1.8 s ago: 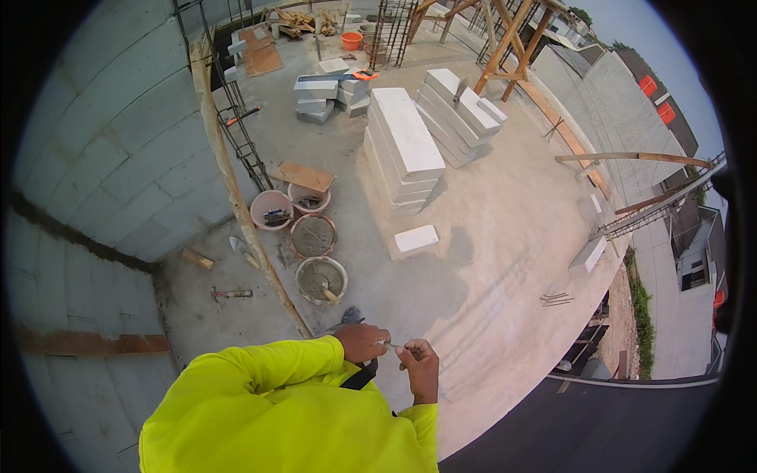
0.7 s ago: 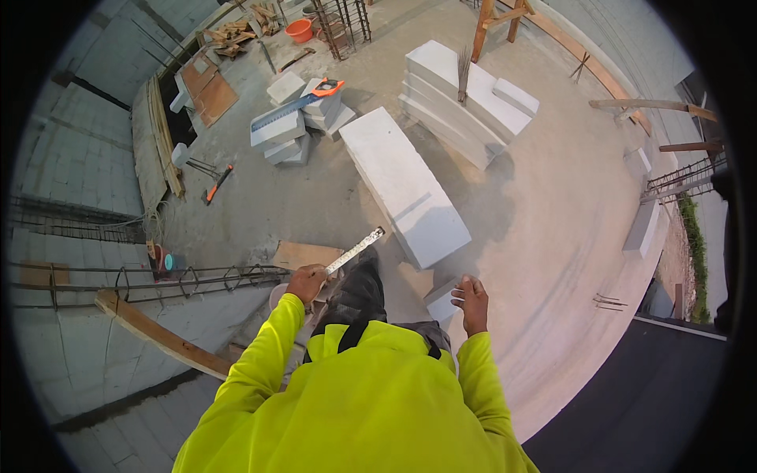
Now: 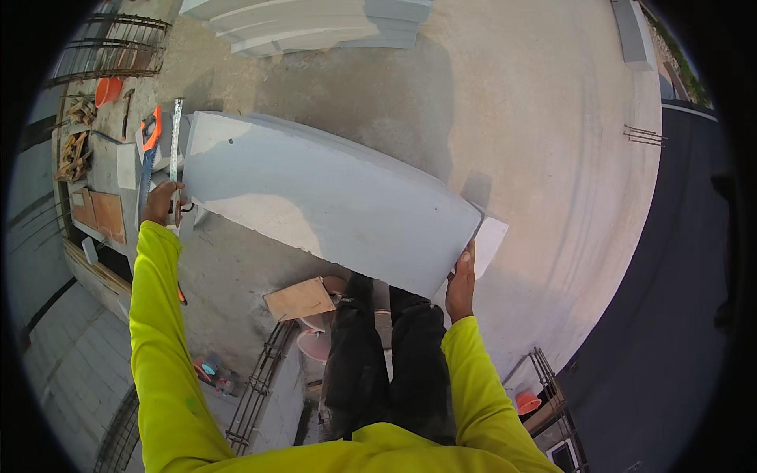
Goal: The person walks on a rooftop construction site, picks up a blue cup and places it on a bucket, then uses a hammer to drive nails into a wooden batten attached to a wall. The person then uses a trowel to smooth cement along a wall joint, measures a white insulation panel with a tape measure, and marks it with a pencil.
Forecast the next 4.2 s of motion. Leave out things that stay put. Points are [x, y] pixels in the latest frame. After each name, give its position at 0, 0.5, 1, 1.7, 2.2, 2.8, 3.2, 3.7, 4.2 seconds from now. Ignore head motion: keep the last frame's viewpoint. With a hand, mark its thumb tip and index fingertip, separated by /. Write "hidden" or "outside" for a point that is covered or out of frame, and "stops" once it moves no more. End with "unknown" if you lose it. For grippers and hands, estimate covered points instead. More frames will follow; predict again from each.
tape measure: [175, 160] [191, 158] [261, 192] [337, 216] [337, 172] [337, 170] stops
large white block: [331, 201] [338, 219] [378, 226] [385, 217] stops
left hand: [173, 184]/[181, 188] [180, 185]/[186, 192] [236, 218]/[239, 223] [296, 199]/[292, 202] [242, 142]/[239, 152] [251, 142]/[249, 151] [252, 138]/[253, 149] [254, 133]/[254, 145] [252, 134]/[258, 142]
right hand: [466, 254]/[466, 244] [458, 249]/[459, 239] [528, 265]/[527, 257] [408, 240]/[407, 233] [473, 222]/[474, 220] stops

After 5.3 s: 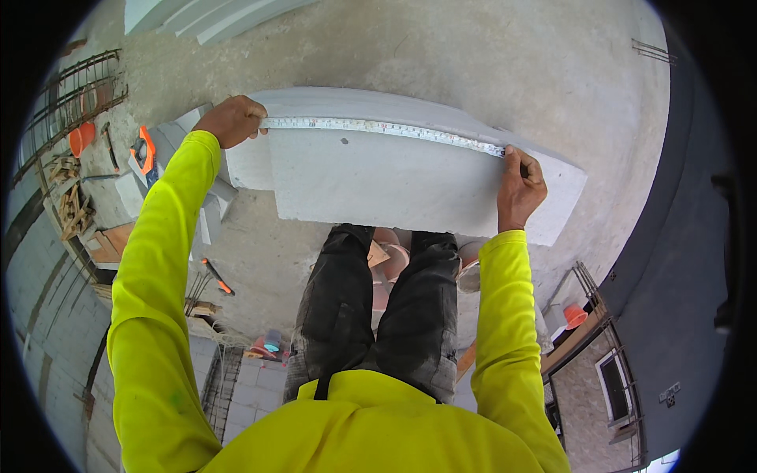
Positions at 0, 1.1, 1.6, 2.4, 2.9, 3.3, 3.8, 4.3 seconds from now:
tape measure: [373, 127] [370, 142] [368, 153] [367, 175] [360, 224] [358, 268] [319, 207] [282, 149]
left hand: [257, 120]/[260, 129] [257, 140]/[260, 147] [260, 148]/[261, 157] [260, 172]/[257, 180] [265, 215]/[265, 220] [290, 305]/[284, 268] [261, 157]/[234, 153] [174, 150]/[152, 153]
right hand: [511, 151]/[511, 151] [505, 161]/[505, 162] [503, 165]/[503, 168] [493, 187]/[493, 188] [473, 238]/[474, 239] [456, 251]/[459, 251] [326, 233]/[327, 217] [338, 198]/[345, 185]

